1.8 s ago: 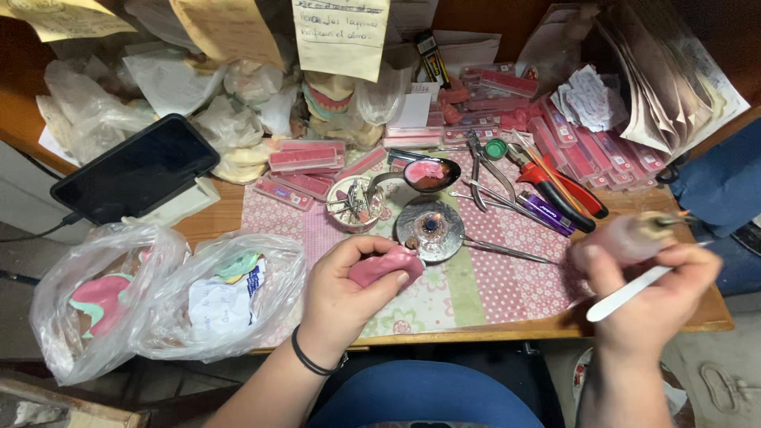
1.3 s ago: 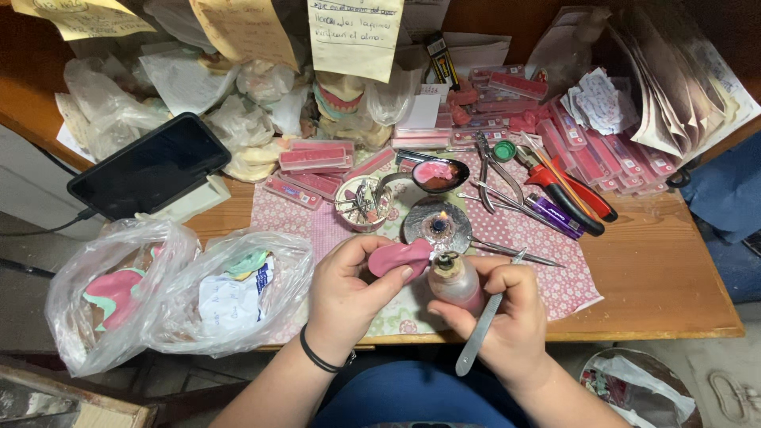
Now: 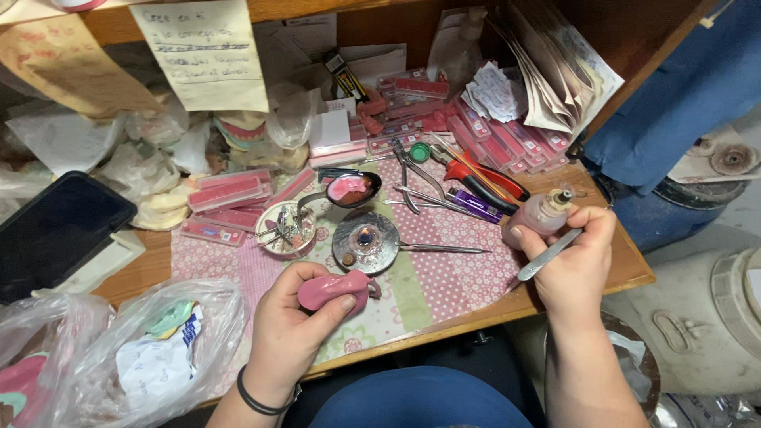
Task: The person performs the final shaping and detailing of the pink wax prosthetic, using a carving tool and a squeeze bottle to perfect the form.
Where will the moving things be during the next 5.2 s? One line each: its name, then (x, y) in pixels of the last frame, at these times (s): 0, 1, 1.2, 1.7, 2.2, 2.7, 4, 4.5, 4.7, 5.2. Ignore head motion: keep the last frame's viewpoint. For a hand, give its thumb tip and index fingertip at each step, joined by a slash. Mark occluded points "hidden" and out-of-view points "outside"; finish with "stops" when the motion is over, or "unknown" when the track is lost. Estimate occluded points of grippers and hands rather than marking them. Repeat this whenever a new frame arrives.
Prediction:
squeeze bottle with brass nozzle: (537, 220) (530, 224) (530, 224) (530, 224) (530, 224) (530, 224) (530, 224) (454, 274) (388, 300) (417, 301)
flat-handled metal carving tool: (545, 258) (449, 317) (441, 316) (433, 317) (438, 325) (431, 334) (602, 275) (496, 305) (431, 336) (457, 331)
left hand: (351, 300)/(333, 282) (357, 302)/(346, 281) (358, 303)/(349, 284) (357, 308)/(351, 295) (354, 304)/(342, 291) (349, 302)/(335, 291) (347, 296)/(331, 269) (343, 295)/(334, 253) (345, 297)/(317, 246) (344, 298)/(312, 251)
right hand: (513, 234)/(572, 224) (397, 306)/(390, 290) (393, 315)/(407, 307) (389, 318)/(402, 316) (394, 314)/(408, 314) (390, 314)/(405, 319) (573, 233)/(612, 237) (446, 300)/(493, 279) (382, 325)/(431, 303) (410, 324)/(457, 307)

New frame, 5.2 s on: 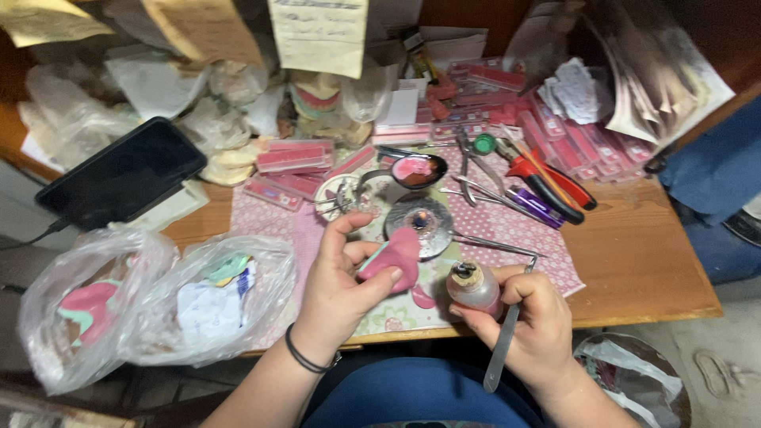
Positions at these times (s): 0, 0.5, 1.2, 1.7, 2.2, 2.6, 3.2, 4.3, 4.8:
pink wax prosthetic on green dental cast: (394, 259) (394, 261) (395, 262) (397, 264) (400, 269) (400, 273) (400, 279) (400, 277) (402, 283)
squeeze bottle with brass nozzle: (473, 289) (610, 222) stops
flat-handled metal carving tool: (508, 327) (625, 269) (633, 272) (623, 332) (486, 300) (477, 299) (477, 303) (484, 327) (484, 337)
left hand: (395, 275)/(370, 224) (395, 266)/(391, 241) (396, 269)/(394, 245) (397, 266)/(400, 244) (400, 271)/(408, 247) (402, 273)/(412, 251) (401, 279)/(405, 259) stops
right hand: (457, 312)/(511, 303) (587, 233)/(651, 239) (593, 244)/(648, 244) (589, 288)/(561, 260) (439, 282)/(438, 269) (431, 288)/(447, 289) (437, 291)/(454, 295) (441, 304)/(454, 310) (452, 320)/(458, 325)

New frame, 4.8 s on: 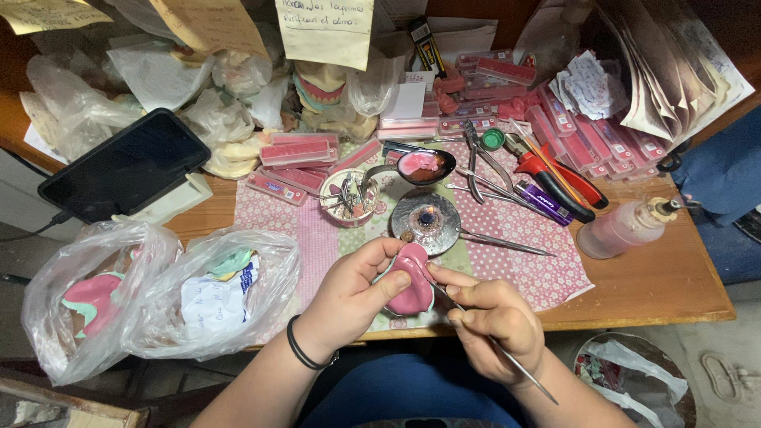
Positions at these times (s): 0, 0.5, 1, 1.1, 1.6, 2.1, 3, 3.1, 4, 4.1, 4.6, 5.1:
pink wax prosthetic on green dental cast: (407, 281) (407, 285) (405, 296) (408, 300) (377, 275) (359, 261) (380, 248) (383, 245) (403, 258) (405, 258) (406, 265) (426, 277)
squeeze bottle with brass nozzle: (623, 228) (623, 228) (623, 228) (623, 228) (623, 228) (623, 228) (620, 225) (620, 221) (466, 278) (461, 280) (499, 277) (625, 225)
flat-handled metal carving tool: (490, 338) (535, 285) (482, 318) (482, 321) (609, 276) (534, 263) (650, 266) (639, 258) (491, 321) (489, 323) (520, 322) (632, 270)
pink wax trimmings: (449, 290) (449, 290) (448, 269) (448, 265) (562, 237) (549, 233) (535, 230) stops
left hand: (409, 277)/(416, 257) (414, 281)/(427, 259) (417, 289)/(422, 277) (419, 295)/(427, 280) (388, 267)/(389, 249) (369, 251)/(362, 231) (391, 262)/(372, 228) (389, 259)/(377, 226) (410, 283)/(373, 227) (412, 286)/(374, 228) (411, 291)/(373, 230) (423, 281)/(428, 253)
right hand: (457, 320)/(464, 325) (482, 279)/(494, 279) (443, 290)/(464, 301) (451, 301)/(463, 305) (578, 208)/(601, 254) (519, 227)/(523, 236) (605, 240)/(672, 239) (594, 233)/(659, 236) (445, 302)/(504, 296) (442, 304)/(502, 299) (478, 295)/(537, 298) (594, 241)/(656, 246)

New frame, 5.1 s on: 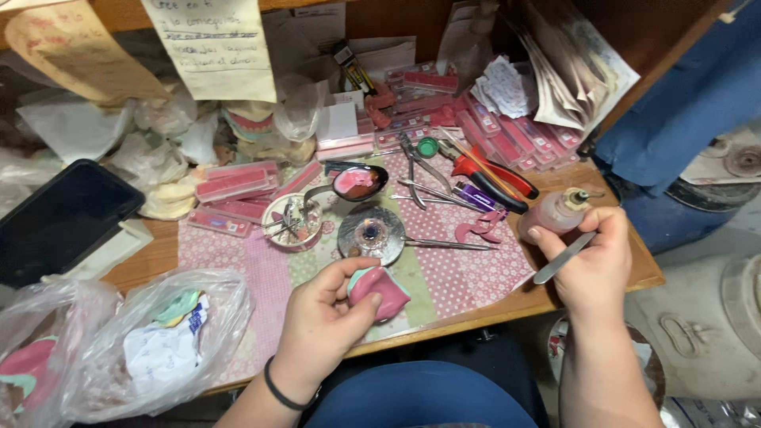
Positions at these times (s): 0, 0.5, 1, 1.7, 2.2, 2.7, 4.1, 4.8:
pink wax prosthetic on green dental cast: (378, 292) (366, 295) (362, 294) (371, 298) (373, 304) (370, 306) (374, 308) (361, 276)
flat-handled metal carving tool: (568, 256) (518, 328) (440, 332) (450, 330) (446, 333) (442, 329) (506, 285) (571, 258)
left hand: (376, 297)/(377, 269) (369, 292)/(363, 274) (367, 292)/(364, 273) (384, 299)/(374, 280) (381, 301)/(373, 282) (375, 297)/(369, 282) (382, 304)/(370, 288) (357, 289)/(356, 245)
right hand: (532, 233)/(584, 230) (473, 288)/(459, 271) (394, 318)/(400, 312) (402, 316)/(420, 323) (404, 317)/(421, 324) (402, 318)/(418, 320) (478, 245)/(502, 259) (534, 231)/(584, 233)

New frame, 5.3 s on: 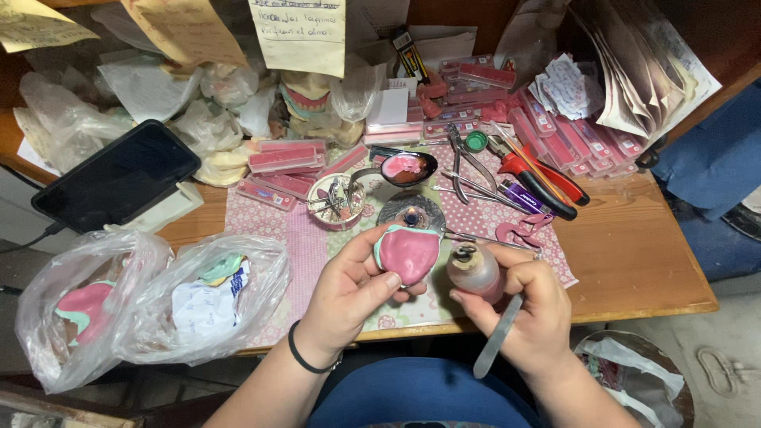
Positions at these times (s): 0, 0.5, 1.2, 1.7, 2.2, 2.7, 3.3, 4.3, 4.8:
pink wax prosthetic on green dental cast: (408, 254) (414, 258) (412, 259) (413, 273) (414, 271) (412, 274) (405, 275) stops
squeeze bottle with brass nozzle: (473, 272) (467, 273) (499, 268) (613, 222) (603, 221) stops
flat-handled metal carving tool: (505, 325) (498, 327) (524, 323) (617, 266) (658, 325) (490, 292) (479, 299) (471, 305) (474, 313)
left hand: (399, 278)/(398, 225) (409, 289)/(406, 236) (404, 285)/(400, 234) (407, 282)/(410, 248) (411, 279)/(412, 245) (410, 277)/(415, 248) (409, 277)/(416, 251) (404, 274)/(412, 251) (411, 275)/(409, 252)
right hand: (456, 294)/(513, 293) (454, 293)/(505, 299) (489, 283)/(536, 299) (589, 236)/(647, 240) (695, 323)/(617, 263) (448, 273)/(442, 254) (431, 281)/(446, 284) (431, 287)/(449, 298) (432, 293)/(448, 300)

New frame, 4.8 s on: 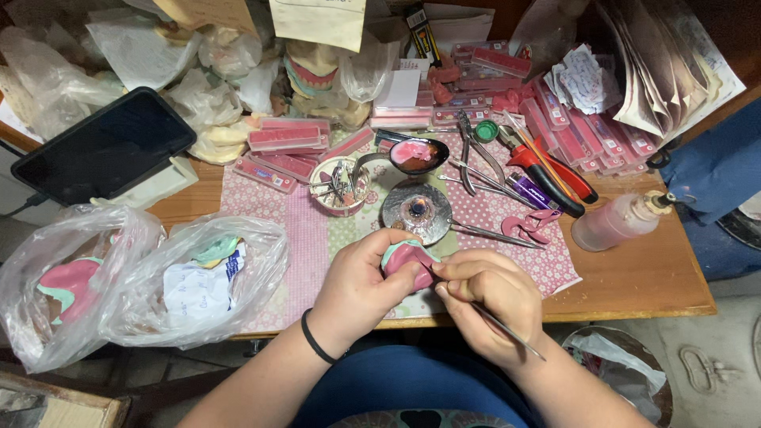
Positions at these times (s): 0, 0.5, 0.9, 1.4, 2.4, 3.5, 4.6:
pink wax prosthetic on green dental cast: (409, 265) (408, 265) (406, 267) (399, 269) (398, 256) (398, 263) (383, 257)
flat-handled metal carving tool: (485, 313) (491, 313) (499, 322) (494, 331) (458, 307) (547, 307) (489, 294)
left hand: (417, 269)/(415, 244) (411, 268)/(414, 244) (409, 266)/(413, 245) (405, 264)/(408, 246) (404, 259)/(396, 233) (408, 266)/(397, 233) (393, 253)/(389, 232)
right hand: (441, 289)/(458, 298) (447, 292)/(464, 303) (451, 296)/(470, 308) (455, 312)/(472, 319) (426, 261)/(448, 276) (524, 248)/(534, 280) (439, 276)/(460, 273)

